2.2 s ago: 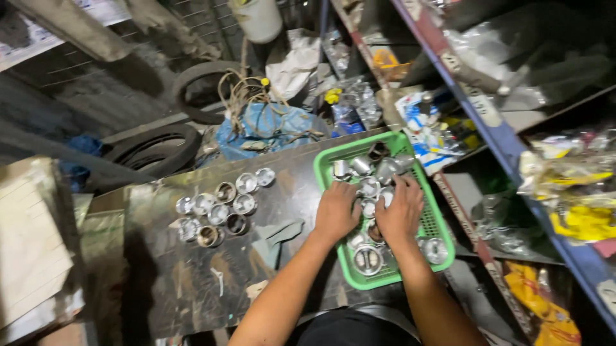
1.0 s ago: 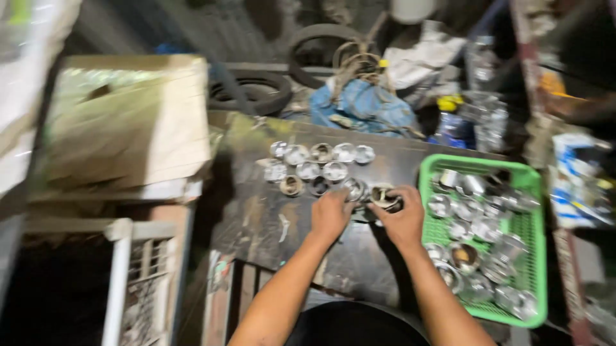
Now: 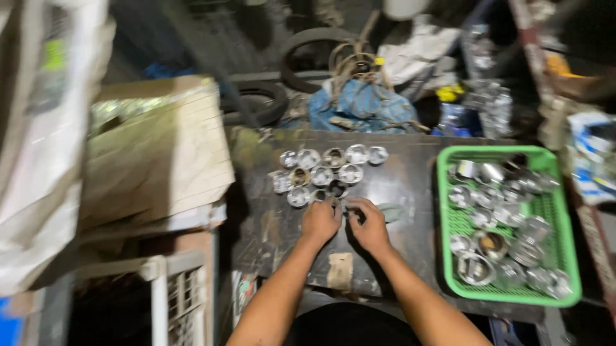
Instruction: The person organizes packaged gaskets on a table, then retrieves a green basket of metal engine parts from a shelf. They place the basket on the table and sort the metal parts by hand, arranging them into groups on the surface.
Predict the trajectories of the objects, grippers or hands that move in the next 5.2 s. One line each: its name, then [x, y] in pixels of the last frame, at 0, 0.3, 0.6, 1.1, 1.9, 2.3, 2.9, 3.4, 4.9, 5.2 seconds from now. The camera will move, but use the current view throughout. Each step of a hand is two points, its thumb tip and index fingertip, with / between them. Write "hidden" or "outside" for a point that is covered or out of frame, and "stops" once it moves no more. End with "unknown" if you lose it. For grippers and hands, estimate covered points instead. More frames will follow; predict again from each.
small silver piston: [460, 196] [460, 196] [460, 196] [456, 194] [458, 190] [375, 188] [293, 226] [290, 217] [298, 209] [298, 209]
small silver piston: [484, 197] [484, 197] [484, 197] [479, 195] [480, 198] [395, 178] [305, 217] [313, 224] [317, 213] [317, 213]
small silver piston: hidden hidden hidden hidden [494, 191] [401, 171] [366, 192] [342, 206] [334, 207] [334, 207]
small silver piston: hidden hidden hidden hidden hidden [396, 198] [316, 236] hidden [329, 227] [329, 227]
large silver piston with pin: [475, 269] [475, 269] [475, 269] [475, 269] [475, 269] [475, 269] [475, 269] [475, 269] [471, 264] [463, 256]
left hand: [337, 209]/[334, 209] [402, 209]/[402, 206] [449, 212]/[455, 198] [447, 203]/[452, 204] [449, 209]/[454, 203] [379, 203]/[380, 200] [294, 236]/[297, 237] [290, 226]/[294, 233] [472, 264]/[451, 235] [459, 261]/[448, 232]
right hand: [352, 214]/[347, 206] [432, 209]/[442, 191] [477, 217]/[482, 200] [466, 221]/[468, 201] [481, 201]/[483, 190] [401, 190]/[398, 180] [323, 228]/[314, 215] [330, 231]/[326, 226] [491, 244]/[500, 234] [500, 237]/[506, 232]

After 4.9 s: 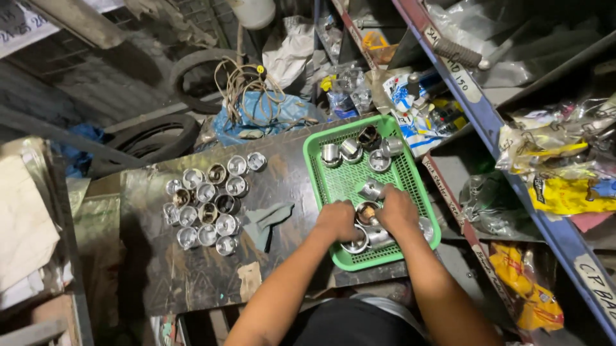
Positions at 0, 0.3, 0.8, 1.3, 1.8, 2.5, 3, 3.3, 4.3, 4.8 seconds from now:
large silver piston with pin: [354, 239] [348, 234] [319, 216] [237, 233] [251, 219] [260, 220] [253, 224] stops
large piston with copper-brown interior: [369, 213] [365, 207] [324, 184] [265, 199] [255, 195] stops
small grey piston: [373, 190] [372, 187] [350, 182] [309, 199] [278, 211] [292, 204] [267, 173] stops
long silver piston with holes: [379, 236] [379, 236] [379, 236] [379, 236] [379, 236] [379, 236] [379, 236] [379, 236] [389, 220] [372, 222]
left hand: [363, 238]/[345, 216] [355, 237]/[342, 214] [324, 221]/[313, 208] [238, 226]/[233, 226] [245, 220]/[246, 224] [253, 222]/[251, 229] [251, 229]/[247, 228] [253, 232]/[249, 225] [393, 230]/[388, 209] [376, 232]/[377, 216]
right hand: [379, 212]/[385, 201] [373, 206]/[380, 199] [341, 186]/[340, 174] [280, 194]/[282, 185] [281, 213]/[280, 206] [284, 186]/[289, 189] [288, 188]/[286, 182] [288, 226]/[275, 215] [399, 219]/[400, 200] [393, 220]/[387, 199]

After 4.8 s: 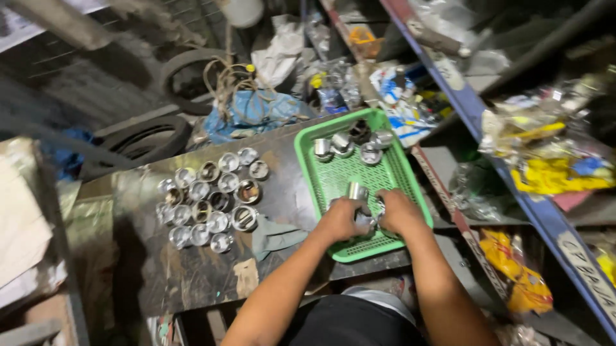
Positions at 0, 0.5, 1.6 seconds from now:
long silver piston with holes: [363, 221] [305, 212] [224, 246]
large silver piston: hidden [377, 240] [261, 210]
left hand: [367, 231]/[368, 215] [329, 218]/[322, 201] [251, 249]/[252, 243]
right hand: [385, 219]/[379, 198] [371, 240]/[368, 210] [274, 206]/[284, 196]

